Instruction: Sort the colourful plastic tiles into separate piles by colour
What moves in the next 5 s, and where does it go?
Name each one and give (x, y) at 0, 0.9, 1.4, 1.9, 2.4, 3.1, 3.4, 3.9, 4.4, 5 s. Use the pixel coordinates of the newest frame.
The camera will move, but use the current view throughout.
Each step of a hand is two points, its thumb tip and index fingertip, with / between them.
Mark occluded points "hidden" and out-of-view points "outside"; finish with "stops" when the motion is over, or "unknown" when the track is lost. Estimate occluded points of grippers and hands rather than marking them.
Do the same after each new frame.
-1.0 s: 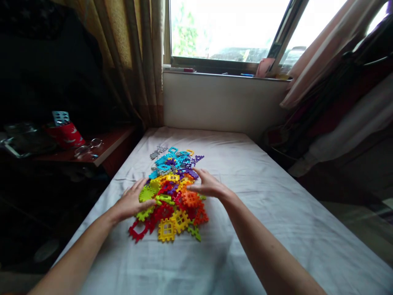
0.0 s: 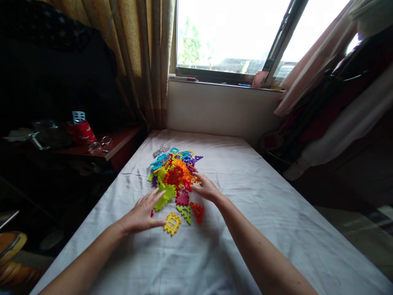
heap of colourful plastic tiles: (175, 179) (177, 175) (170, 177) (171, 181) (173, 180) (169, 177) (168, 184) (172, 184) (174, 182) (174, 186)
yellow square window tile: hidden hidden hidden hidden hidden (166, 207) (166, 207) (166, 207) (166, 207) (191, 212)
left hand: (163, 220)/(164, 192) (166, 176)/(156, 164) (162, 186)/(159, 176) (147, 185)/(147, 188) (177, 206)/(175, 186) (151, 159)/(148, 155) (166, 160)/(162, 158) (161, 186)/(158, 171) (177, 203)/(170, 181) (145, 185)/(142, 179)
right hand: (190, 186)/(189, 172) (194, 170)/(199, 164) (165, 174)/(168, 161) (223, 192)/(224, 184) (190, 198)/(192, 182) (192, 158)/(195, 156) (179, 158)/(183, 155) (191, 168)/(191, 160) (189, 183)/(190, 174) (187, 221)/(184, 203)

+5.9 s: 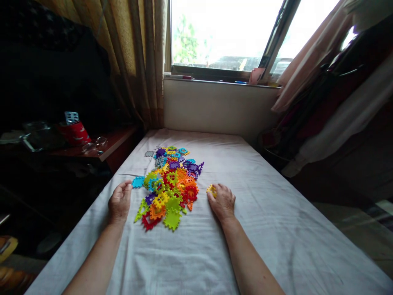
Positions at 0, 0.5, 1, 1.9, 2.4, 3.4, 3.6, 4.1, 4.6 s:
heap of colourful plastic tiles: (169, 186) (169, 186) (169, 186) (168, 177) (167, 180) stops
yellow square window tile: (160, 201) (161, 201) (199, 184) (227, 182) (227, 182) hidden hidden hidden hidden
yellow openwork tile: hidden hidden hidden (177, 185) (178, 182) (227, 180) stops
right hand: (210, 192)/(211, 186) (161, 207)/(163, 198) (198, 192)/(199, 182) (181, 186)/(180, 182) (178, 185)/(178, 185) (225, 179)/(227, 180) (213, 171)/(213, 173) (166, 185)/(168, 187) (193, 169)/(191, 173)

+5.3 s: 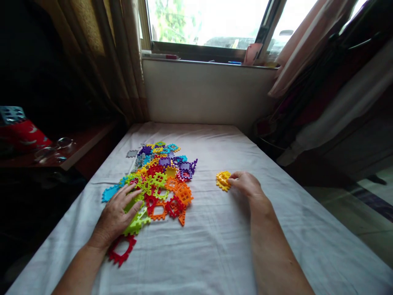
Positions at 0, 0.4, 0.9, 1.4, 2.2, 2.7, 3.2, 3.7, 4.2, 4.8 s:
solid yellow tile: (171, 172) (171, 172) (173, 172) (188, 171) (224, 176) (225, 175) (225, 175) (225, 175) hidden hidden
yellow toothed tile: hidden hidden hidden hidden hidden hidden (167, 170) (168, 173) (229, 165) (226, 175)
left hand: (140, 202)/(141, 191) (130, 195)/(133, 189) (108, 187)/(112, 187) (112, 188)/(115, 188) (115, 189)/(117, 188) (119, 190)/(122, 188) stops
right hand: (230, 178)/(229, 178) (216, 179)/(215, 179) (175, 172)/(175, 168) (196, 170)/(192, 169) (225, 169)/(222, 167) (155, 175)/(157, 162) (156, 202)/(158, 195) (169, 181)/(167, 172) (225, 167)/(229, 165) (191, 171)/(190, 166)

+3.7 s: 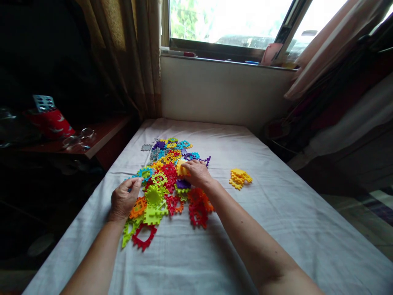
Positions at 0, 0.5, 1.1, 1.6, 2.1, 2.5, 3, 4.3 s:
yellow toothed tile: (182, 168) (242, 165) (240, 174) (240, 174) (240, 174) hidden hidden hidden
solid yellow tile: hidden (182, 163) (182, 163) (182, 163) (180, 164) (226, 165) hidden (234, 173)
right hand: (182, 176)/(181, 167) (238, 166)/(241, 165) (205, 167)/(203, 163) (185, 173)/(187, 176) (179, 168)/(181, 159) (221, 167)/(223, 161) (214, 171)/(213, 168) (199, 169)/(197, 171)

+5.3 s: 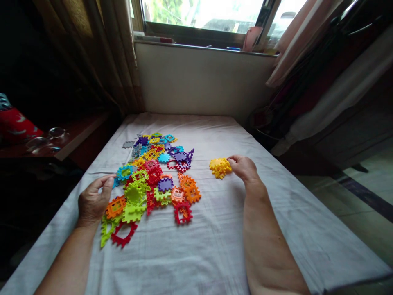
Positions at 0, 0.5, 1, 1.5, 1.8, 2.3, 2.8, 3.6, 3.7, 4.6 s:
yellow square openwork tile: hidden (141, 162) (142, 163) (140, 164) (156, 154) (224, 154) (221, 164) (224, 164) (224, 164) hidden
yellow openwork tile: hidden hidden hidden hidden hidden hidden hidden (154, 155) (163, 151) (228, 149)
left hand: (112, 178)/(115, 175) (162, 181)/(160, 170) (140, 164)/(139, 160) (135, 164)/(135, 162) (157, 151)/(152, 148) (195, 159)/(192, 154) (165, 169)/(163, 172) (154, 154)/(153, 152) (163, 152)/(161, 151) (174, 150)/(171, 148)
right hand: (229, 160)/(225, 161) (223, 156)/(221, 157) (228, 154)/(225, 153) (228, 151)/(224, 151) (220, 152)/(216, 151) (225, 154)/(219, 149) (227, 165)/(221, 164) (240, 151)/(235, 149) (235, 151)/(231, 149) (232, 154)/(228, 152)

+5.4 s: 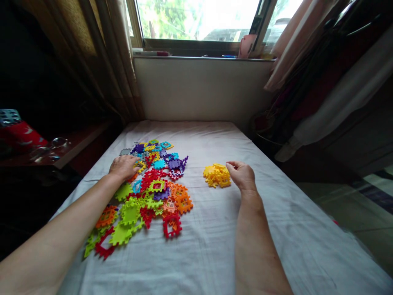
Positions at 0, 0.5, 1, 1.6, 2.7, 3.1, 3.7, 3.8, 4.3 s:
yellow openwork tile: (140, 167) (137, 169) (177, 167) (218, 170) hidden hidden hidden hidden hidden
yellow square window tile: hidden hidden hidden (153, 159) (194, 168) (218, 169) stops
yellow toothed tile: hidden hidden hidden hidden hidden (151, 147) (151, 147) (151, 147) (194, 149)
left hand: (138, 168)/(139, 163) (136, 165)/(135, 164) (175, 166)/(171, 166) (151, 164)/(151, 163) (196, 176)/(198, 160) (185, 170)/(187, 159) (151, 151)/(150, 149) (151, 151)/(149, 149) (189, 152)/(189, 154)
right hand: (227, 165)/(225, 165) (233, 160)/(231, 160) (181, 170)/(181, 166) (224, 166)/(223, 165) (200, 164)/(200, 160) (222, 166)/(219, 163) (228, 165)/(226, 164) (229, 165)/(227, 164) (238, 166)/(235, 165)

